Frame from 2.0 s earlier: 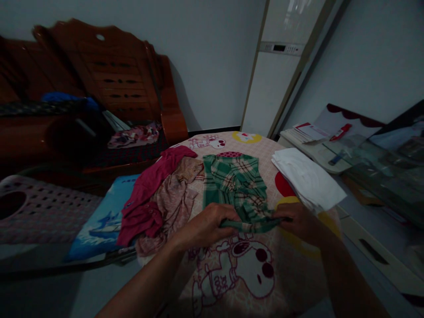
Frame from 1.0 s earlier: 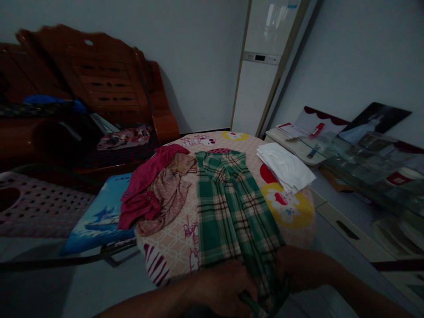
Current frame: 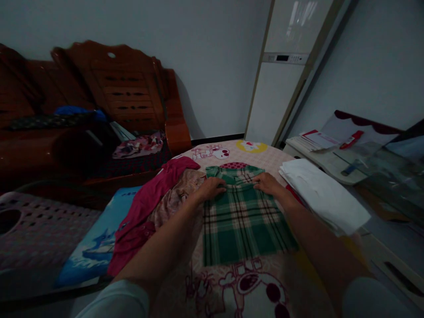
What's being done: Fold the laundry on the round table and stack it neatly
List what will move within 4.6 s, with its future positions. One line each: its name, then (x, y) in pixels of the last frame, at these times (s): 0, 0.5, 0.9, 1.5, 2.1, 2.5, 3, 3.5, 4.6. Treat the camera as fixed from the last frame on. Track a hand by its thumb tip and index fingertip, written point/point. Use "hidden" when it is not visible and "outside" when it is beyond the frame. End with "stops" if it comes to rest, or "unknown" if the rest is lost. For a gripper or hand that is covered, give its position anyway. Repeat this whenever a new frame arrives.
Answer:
green plaid garment: (242, 216) (241, 206) (240, 197) (239, 199) (242, 198) (239, 197) (240, 198) (245, 206) (245, 209)
left hand: (224, 189)/(226, 189) (222, 174)/(223, 173) (221, 164)/(221, 163) (234, 191)/(234, 179) (221, 189)/(222, 180) (211, 175)/(212, 166) (215, 173)/(216, 169) (215, 188)/(222, 187) (238, 207)/(240, 192)
right hand: (256, 186)/(255, 187) (253, 172)/(249, 171) (251, 162)/(248, 163) (246, 180)/(247, 172) (264, 177)/(263, 178) (258, 172)/(256, 165) (253, 170)/(251, 168) (271, 188)/(264, 185) (249, 203)/(245, 191)

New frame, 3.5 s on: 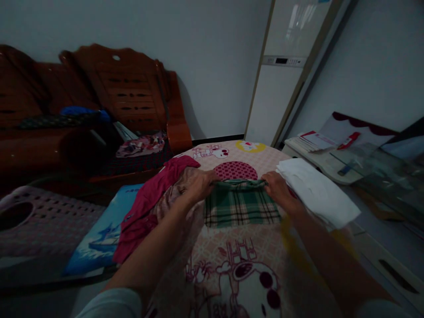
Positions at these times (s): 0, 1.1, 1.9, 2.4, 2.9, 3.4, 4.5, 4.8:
green plaid garment: (241, 201) (241, 205) (240, 205) (240, 205) (240, 205) (240, 205) (237, 206) (252, 199)
left hand: (214, 185)/(221, 184) (235, 204)/(237, 190) (236, 206)/(239, 191) unknown
right hand: (267, 185)/(261, 183) (246, 200)/(243, 189) (245, 201)/(244, 189) (245, 201)/(244, 190) (245, 201)/(243, 190) (268, 191)/(270, 188) (266, 192)/(267, 190) (286, 192)/(288, 190)

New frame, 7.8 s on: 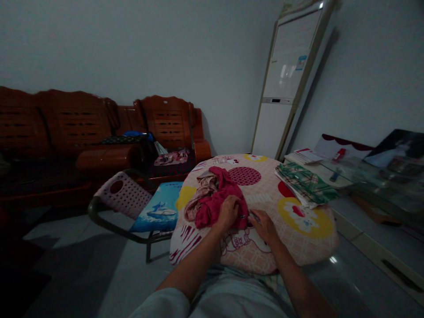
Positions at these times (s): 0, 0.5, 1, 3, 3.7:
magenta garment: (222, 200) (224, 198) (233, 205) (251, 208) (252, 209)
left hand: (236, 207)/(241, 202) (240, 210)/(241, 211) (246, 213)/(246, 210) unknown
right hand: (250, 218)/(248, 211) (258, 213)/(252, 213) (256, 215)/(254, 217) (297, 211)/(298, 210) (295, 211)/(296, 210)

